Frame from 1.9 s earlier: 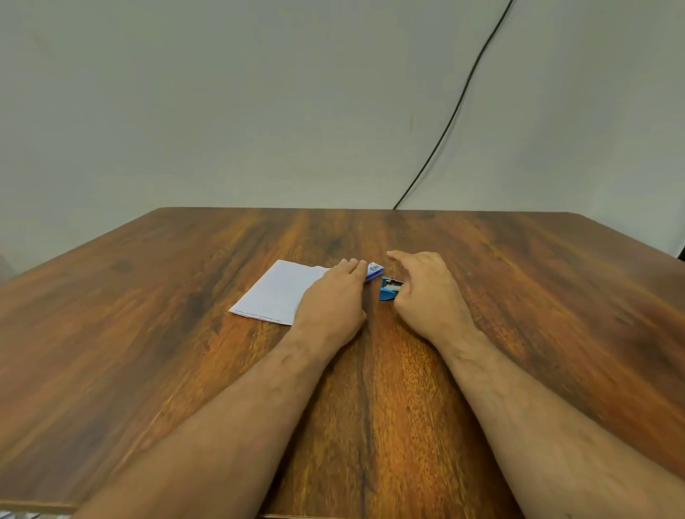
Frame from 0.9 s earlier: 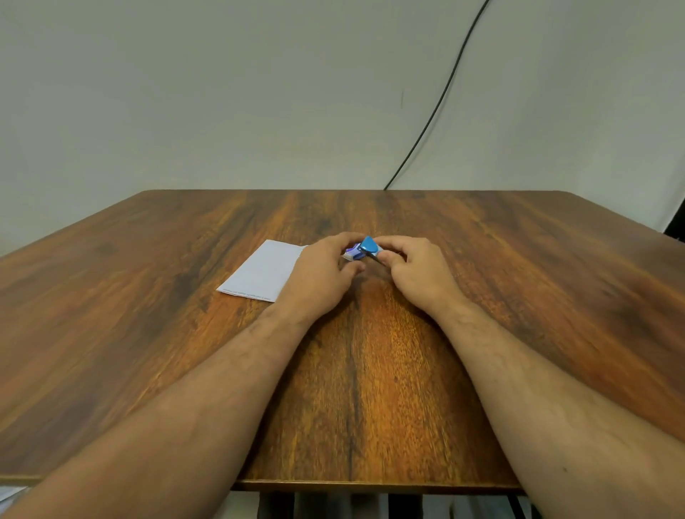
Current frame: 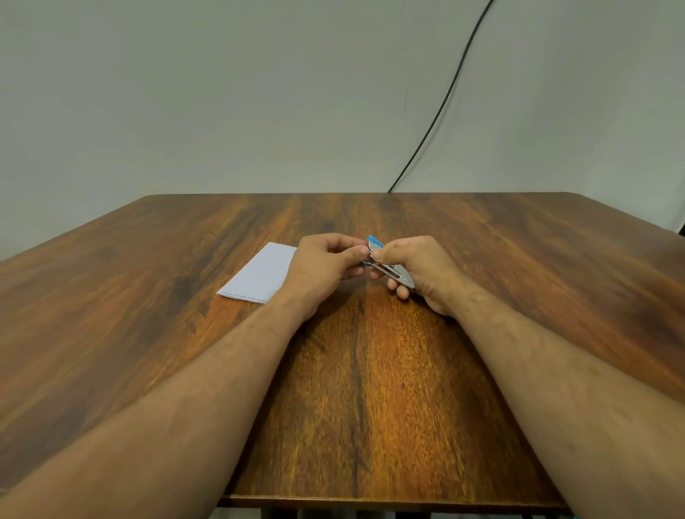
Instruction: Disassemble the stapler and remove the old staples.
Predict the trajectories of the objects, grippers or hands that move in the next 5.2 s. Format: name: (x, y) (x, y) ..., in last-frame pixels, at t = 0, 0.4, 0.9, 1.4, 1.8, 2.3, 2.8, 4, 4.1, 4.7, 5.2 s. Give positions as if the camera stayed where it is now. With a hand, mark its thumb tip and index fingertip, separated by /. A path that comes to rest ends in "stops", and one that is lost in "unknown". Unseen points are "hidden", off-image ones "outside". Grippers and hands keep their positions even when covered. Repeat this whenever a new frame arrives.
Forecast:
small blue and metal stapler: (390, 266) (388, 265) (392, 265) (403, 259) (394, 259) (384, 262) (382, 265) (388, 270) (386, 271) (369, 273) (362, 272)
left hand: (363, 250)/(367, 249) (367, 255)/(369, 248) (363, 259)/(376, 242) (372, 271)/(384, 267) (381, 238)/(386, 220) (375, 241)/(375, 232) (360, 247)/(368, 245) (355, 270)/(356, 260) (356, 273)/(357, 261) (357, 275)/(359, 270) (358, 275)/(361, 269)
right hand: (375, 252)/(370, 262) (377, 246)/(369, 252) (388, 239)/(376, 241) (406, 235)/(399, 232) (390, 245)/(388, 234) (384, 245)/(377, 229) (385, 240)/(379, 234) (435, 257)/(420, 261) (430, 258)/(418, 262) (378, 257)/(372, 258) (365, 260)/(369, 264)

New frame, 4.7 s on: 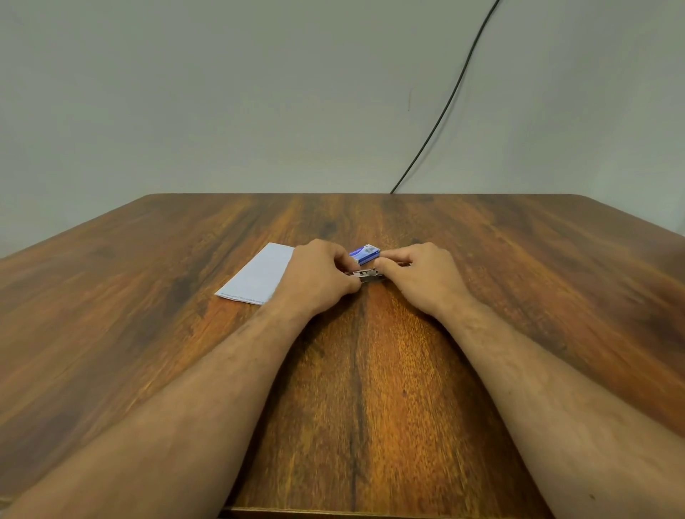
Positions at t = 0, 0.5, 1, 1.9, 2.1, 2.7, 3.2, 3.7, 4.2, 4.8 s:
small blue and metal stapler: (370, 275) (363, 274) (370, 275) (363, 267) (365, 267) (375, 268) (372, 268) (373, 267) (373, 268) (371, 260)
left hand: (358, 277)/(360, 271) (359, 276)/(362, 271) (364, 279)/(365, 274) (368, 270)/(369, 262) (365, 272)/(369, 264) (362, 269)/(366, 260) (361, 268)/(362, 261) (361, 268)/(362, 260) (358, 272)/(361, 266) (362, 269)/(365, 244)
right hand: (380, 258)/(373, 260) (367, 261)/(370, 265) (381, 265)/(374, 273) (364, 255)/(394, 265) (365, 258)/(392, 266) (378, 257)/(394, 259) (383, 257)/(390, 251) (388, 257)/(379, 254) (391, 262)/(378, 261) (383, 258)/(376, 252)

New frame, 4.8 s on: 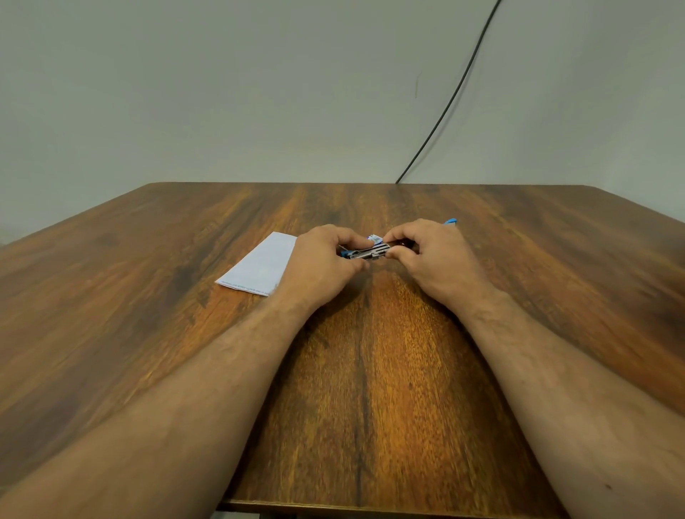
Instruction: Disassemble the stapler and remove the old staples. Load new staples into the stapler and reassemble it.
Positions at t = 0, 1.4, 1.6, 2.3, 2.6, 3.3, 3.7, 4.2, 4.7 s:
small blue and metal stapler: (377, 249) (385, 264) (379, 262) stops
small blue and white staple box: (375, 239) (375, 239) (375, 239) (375, 239) (373, 247) (376, 222) (374, 229) (365, 232) (368, 233)
short strip of metal staples: (378, 254) (377, 286) (377, 286) (382, 259) (382, 254) (398, 237) (394, 235) (389, 233) (386, 233)
left hand: (367, 259)/(371, 234) (360, 250)/(365, 252) (346, 256)/(363, 240) (366, 251)/(361, 244) (354, 240)/(362, 252) (375, 238)/(365, 242) (345, 234)/(353, 221) (345, 249)/(364, 226) (374, 243)/(370, 227)
right hand: (388, 248)/(381, 242) (394, 241)/(389, 221) (392, 256)/(384, 256) (387, 261)/(384, 263) (387, 257)/(385, 257) (404, 236)/(390, 208) (399, 232)/(387, 220) stops

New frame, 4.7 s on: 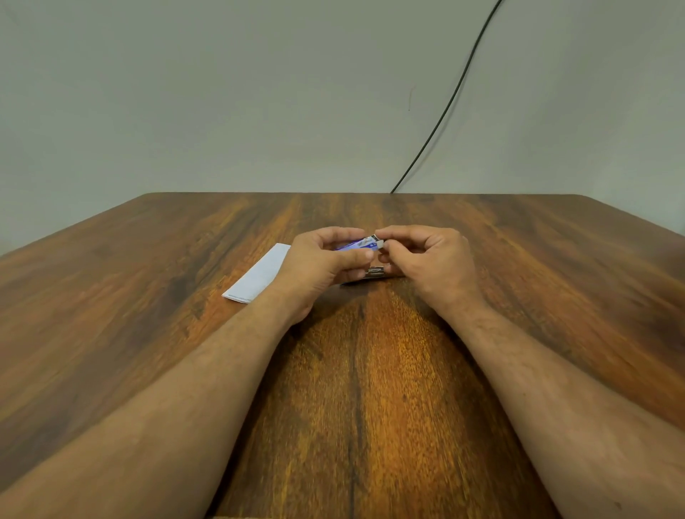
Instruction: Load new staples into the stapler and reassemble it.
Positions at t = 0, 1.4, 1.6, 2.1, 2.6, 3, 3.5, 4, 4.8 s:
left hand: (369, 254)/(365, 238) (357, 270)/(367, 246) (356, 268)/(366, 242) (350, 269)/(364, 244) (352, 271)/(366, 249) (356, 273)/(369, 251) (350, 267)/(366, 243) (347, 266)/(360, 243) (359, 267)/(363, 241)
right hand: (389, 243)/(378, 231) (372, 244)/(370, 237) (388, 240)/(379, 228) (401, 253)/(371, 249) (377, 254)/(374, 253) (372, 258)/(373, 258) (389, 231)/(388, 236) (380, 241)/(377, 241) (376, 252)/(371, 251)

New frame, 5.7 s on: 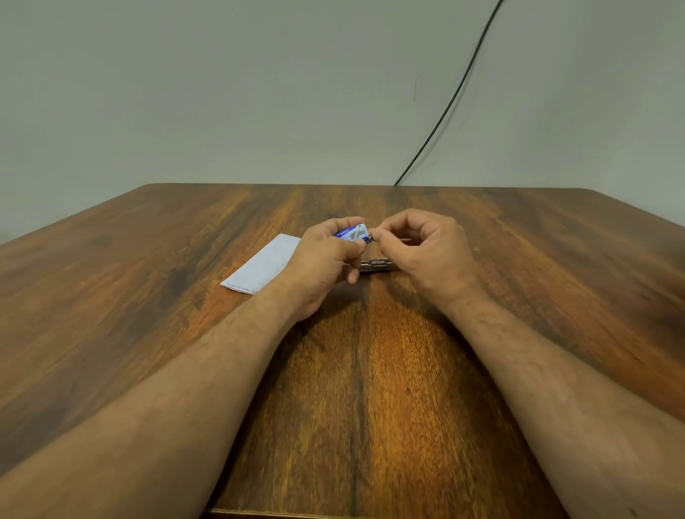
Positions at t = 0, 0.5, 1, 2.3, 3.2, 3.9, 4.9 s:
small blue and white staple box: (354, 234) (349, 240) (354, 249) hidden hidden (366, 249) (366, 249)
short strip of metal staples: (371, 235) hidden hidden (379, 235) (375, 235) (383, 258) (378, 263)
left hand: (359, 251)/(364, 226) (360, 247)/(347, 227) (352, 247)/(342, 238) (376, 241)/(377, 236) (371, 240)/(364, 225) (367, 266)/(363, 254) (366, 267)/(370, 255)
right hand: (379, 232)/(376, 235) (388, 239)/(389, 241) (385, 242)/(375, 230) (382, 241)/(382, 234) (379, 238)/(375, 230) (386, 252)/(377, 246) (384, 259)/(376, 256)

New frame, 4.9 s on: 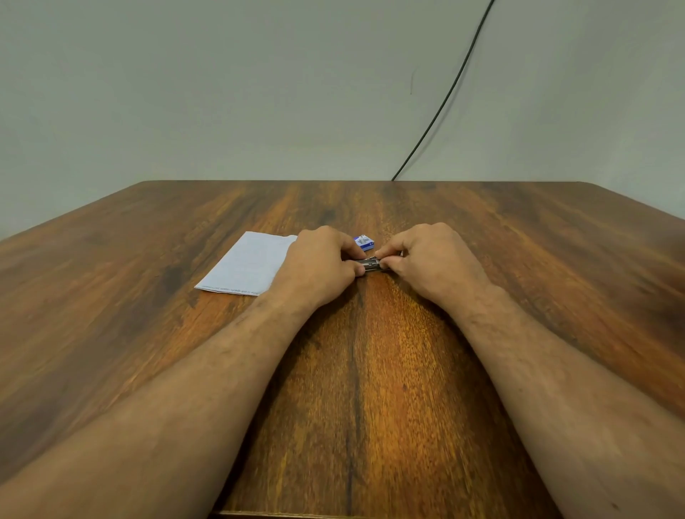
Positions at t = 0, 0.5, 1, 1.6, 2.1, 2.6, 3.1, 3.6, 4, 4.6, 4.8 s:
small blue and metal stapler: (371, 264) (373, 265) (374, 264) (365, 267) (365, 267) (374, 262) (377, 260) (372, 239) (372, 240) (373, 236) (367, 235)
left hand: (362, 263)/(366, 250) (363, 263)/(365, 251) (362, 264)/(365, 253) (363, 270)/(365, 260) (363, 270)/(365, 260) (356, 265)/(360, 256) (347, 262)/(355, 252) (344, 247)/(352, 237) (350, 248)/(348, 236) (357, 245)/(351, 229) (367, 250)/(356, 228)
right hand: (380, 255)/(373, 251) (397, 258)/(376, 256) (394, 249)/(375, 248) (371, 259)/(365, 257) (369, 260)/(367, 260) (392, 257)/(377, 244) (409, 253)/(395, 245) (407, 232)/(389, 226) (399, 234)/(396, 211) (394, 219)/(404, 195) (375, 229)/(369, 205)

